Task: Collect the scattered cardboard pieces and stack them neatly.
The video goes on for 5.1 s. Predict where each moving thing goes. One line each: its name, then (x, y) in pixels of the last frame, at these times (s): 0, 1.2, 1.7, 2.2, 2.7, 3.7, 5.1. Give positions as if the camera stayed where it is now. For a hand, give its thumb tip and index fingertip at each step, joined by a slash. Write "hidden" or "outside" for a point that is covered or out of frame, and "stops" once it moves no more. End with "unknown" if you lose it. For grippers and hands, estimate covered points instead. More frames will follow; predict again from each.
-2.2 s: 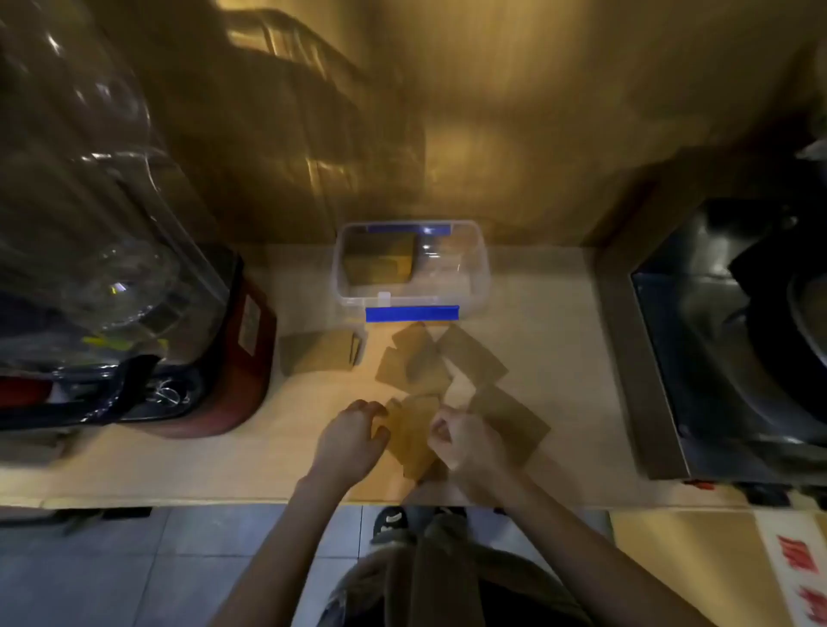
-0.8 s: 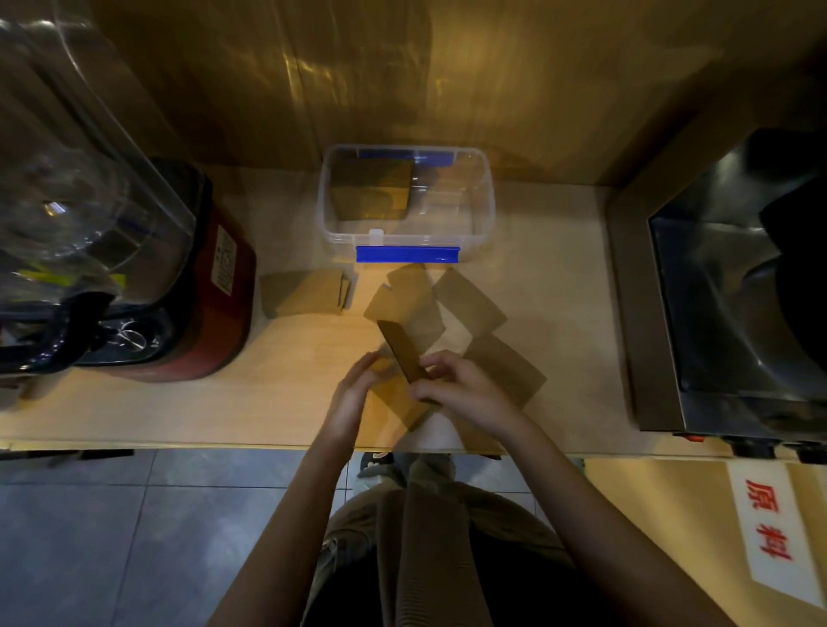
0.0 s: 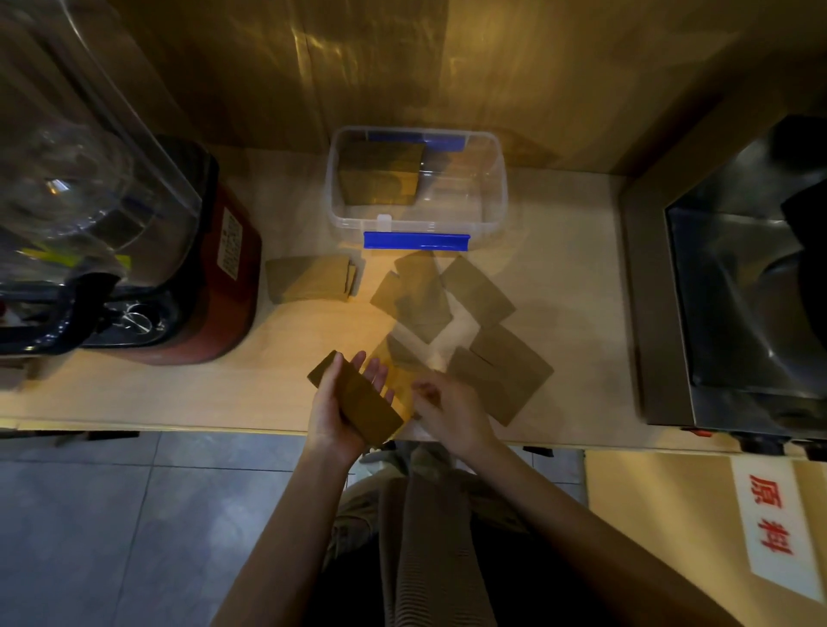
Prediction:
brown cardboard sleeve stack: (355, 398) (383, 398) (423, 381) (426, 393) (427, 386) (425, 382) (380, 362)
brown cardboard sleeve: (402, 366) (409, 357) (481, 389) (492, 390) (501, 375) (497, 366) hidden
pair of brown cardboard sleeves: (503, 371) (503, 371) (503, 371) (505, 368) (505, 361) (504, 351) hidden
left hand: (345, 353)/(369, 352) (377, 349)/(415, 349) (433, 348)/(454, 350) (435, 351)/(451, 359) (435, 345)/(451, 350) (435, 340)/(445, 346) (364, 316)/(392, 320)
right hand: (412, 391)/(409, 384) (403, 388)/(409, 361) (428, 411)/(437, 375) (494, 416)/(506, 378) (511, 402)/(523, 375) (507, 382)/(519, 363) (472, 303)/(473, 292)

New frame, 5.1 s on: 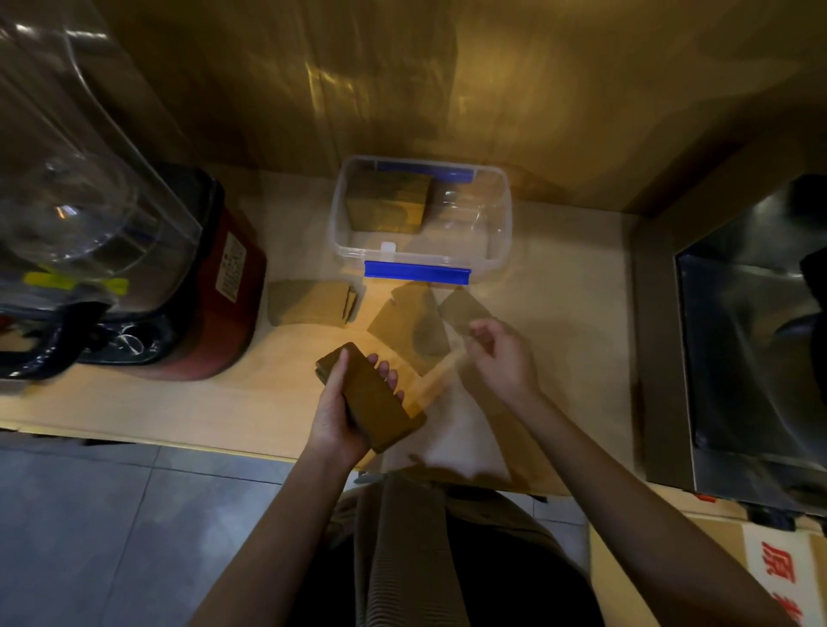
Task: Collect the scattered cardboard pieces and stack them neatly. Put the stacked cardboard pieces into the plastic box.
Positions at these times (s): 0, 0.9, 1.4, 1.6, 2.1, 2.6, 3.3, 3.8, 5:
brown cardboard sleeve stack: (364, 398) (358, 380) (343, 396) (346, 387) (333, 405) (335, 415) (334, 415) (348, 401) (432, 382)
brown cardboard sleeve: (468, 315) (466, 324) (357, 361) (350, 376) (337, 402) (339, 412) (337, 412) hidden hidden
pair of brown cardboard sleeves: (411, 326) (411, 326) (411, 326) (411, 326) (406, 325) (407, 321) (405, 344) (357, 381) hidden
left hand: (351, 351)/(381, 355) (333, 333)/(375, 335) (314, 346)/(382, 339) (319, 351)/(373, 343) (310, 365)/(347, 358) (313, 375)/(346, 371) (300, 374)/(347, 369) (311, 368)/(384, 353) (408, 389)/(404, 356)
right hand: (467, 341)/(470, 329) (463, 356)/(479, 335) (355, 404)/(371, 361) (353, 422)/(366, 377) (416, 331)/(440, 319) (404, 352)/(436, 314) (405, 381)/(429, 342) (363, 436)/(377, 378) (462, 404)/(463, 376)

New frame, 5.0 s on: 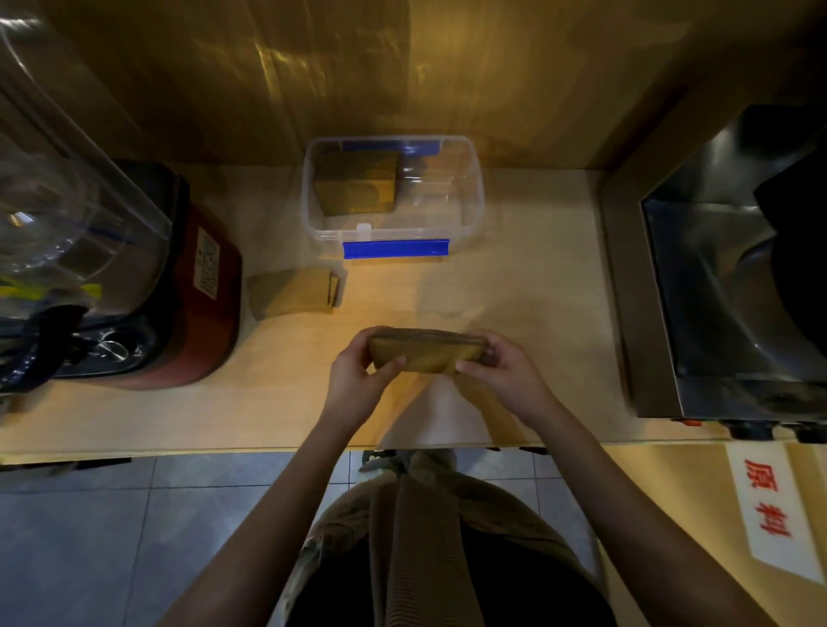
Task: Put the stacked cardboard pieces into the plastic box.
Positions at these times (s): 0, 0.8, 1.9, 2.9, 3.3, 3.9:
brown cardboard sleeve stack: (426, 350) (427, 348) (389, 343) (303, 292) (327, 305) (426, 315)
left hand: (404, 360)/(396, 328) (401, 361)/(378, 330) (350, 349)/(350, 341) (282, 303)/(248, 287) (316, 320)/(288, 300) (404, 336)/(380, 288)
right hand: (458, 368)/(455, 340) (458, 358)/(469, 326) (422, 340)/(421, 329) (331, 289)/(331, 288) (351, 304)/(355, 299) (453, 340)/(459, 302)

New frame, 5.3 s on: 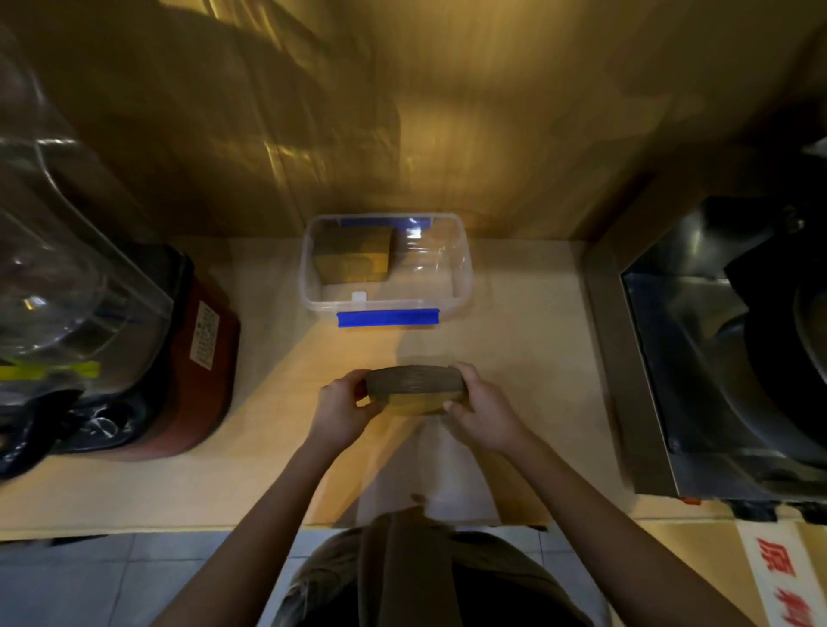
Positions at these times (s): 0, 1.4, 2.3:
brown cardboard sleeve stack: (415, 387) (359, 270) (358, 264)
left hand: (385, 403)/(381, 376) (324, 281)/(319, 243) (327, 282)/(316, 250)
right hand: (446, 402)/(449, 364) (369, 282)/(378, 261) (392, 240)/(376, 251)

